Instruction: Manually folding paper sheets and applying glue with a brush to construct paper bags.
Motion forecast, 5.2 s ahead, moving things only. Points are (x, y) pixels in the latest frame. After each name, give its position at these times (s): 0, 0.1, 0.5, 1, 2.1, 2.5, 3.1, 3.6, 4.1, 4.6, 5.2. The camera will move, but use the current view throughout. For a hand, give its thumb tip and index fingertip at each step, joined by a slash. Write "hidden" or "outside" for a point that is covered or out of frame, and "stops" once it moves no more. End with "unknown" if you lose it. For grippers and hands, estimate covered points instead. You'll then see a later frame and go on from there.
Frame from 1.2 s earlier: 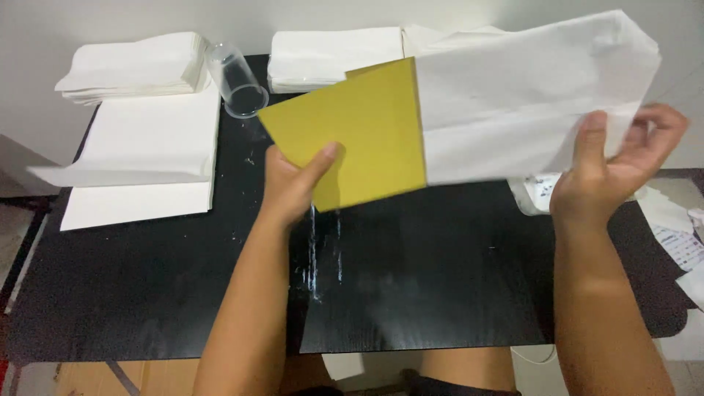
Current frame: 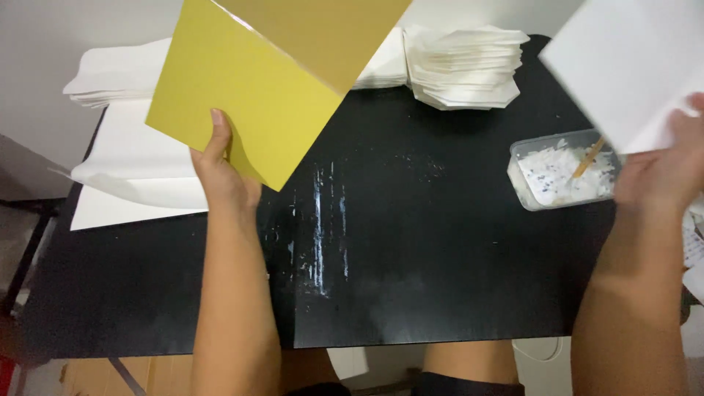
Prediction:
yellow cardboard template: (280, 53) (279, 46) (286, 47) (275, 44) (400, 118) (394, 227) (254, 134) stops
white paper bag: (627, 61) (572, 55) (536, 21) (469, 21) (460, 28) stops
white paper sheet: (143, 148) (143, 148) (143, 148) (143, 148) (143, 148) (143, 148) (143, 148) (130, 140) (117, 154) (124, 141) (141, 145)
left hand: (220, 112)/(205, 92) (221, 112)/(208, 92) (227, 117)/(206, 100) (215, 116)/(210, 97) (209, 155)/(300, 114) (255, 124)/(301, 122) (187, 184)/(156, 152) (110, 149)/(116, 137) (125, 185)/(125, 180) (119, 189)/(110, 152) (125, 171)/(54, 135)
right hand: (671, 114)/(681, 96) (634, 102)/(643, 94) outside outside (487, 94)/(479, 74) (447, 177)/(470, 170) (434, 180)/(436, 170) (441, 177)/(438, 173) (178, 116)/(172, 99) (170, 81)/(144, 84) (175, 84)/(165, 83)

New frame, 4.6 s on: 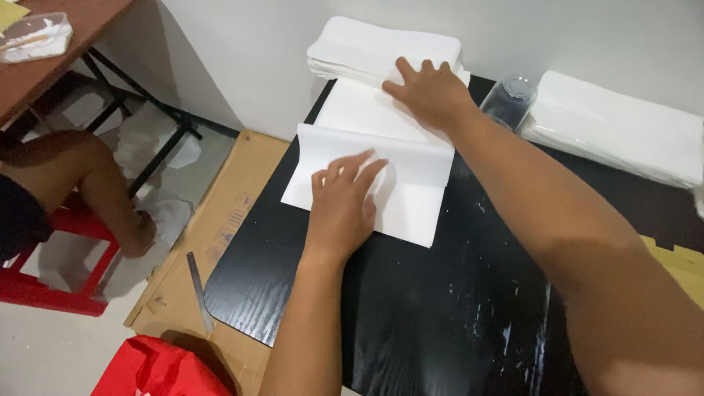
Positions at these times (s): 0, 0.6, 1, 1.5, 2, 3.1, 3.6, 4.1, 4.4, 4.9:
yellow cardboard template: (680, 270) (680, 270) (680, 270) (680, 270) (680, 270) (680, 270) (680, 270) (680, 270) (680, 270) outside
white paper sheet: (380, 148) (379, 152) (380, 156) (359, 169) (513, 329) outside outside outside (679, 326) (667, 320)
left hand: (364, 199)/(383, 165) (358, 173)/(339, 127) (356, 155)/(286, 138) (306, 147)/(249, 121) outside/(498, 214) outside outside/(661, 375) (573, 237)/(554, 199) outside outside
right hand: (425, 96)/(397, 89) (421, 98)/(412, 93) (424, 101)/(412, 96) (440, 116)/(416, 107) (455, 186)/(434, 185) outside outside outside outside outside

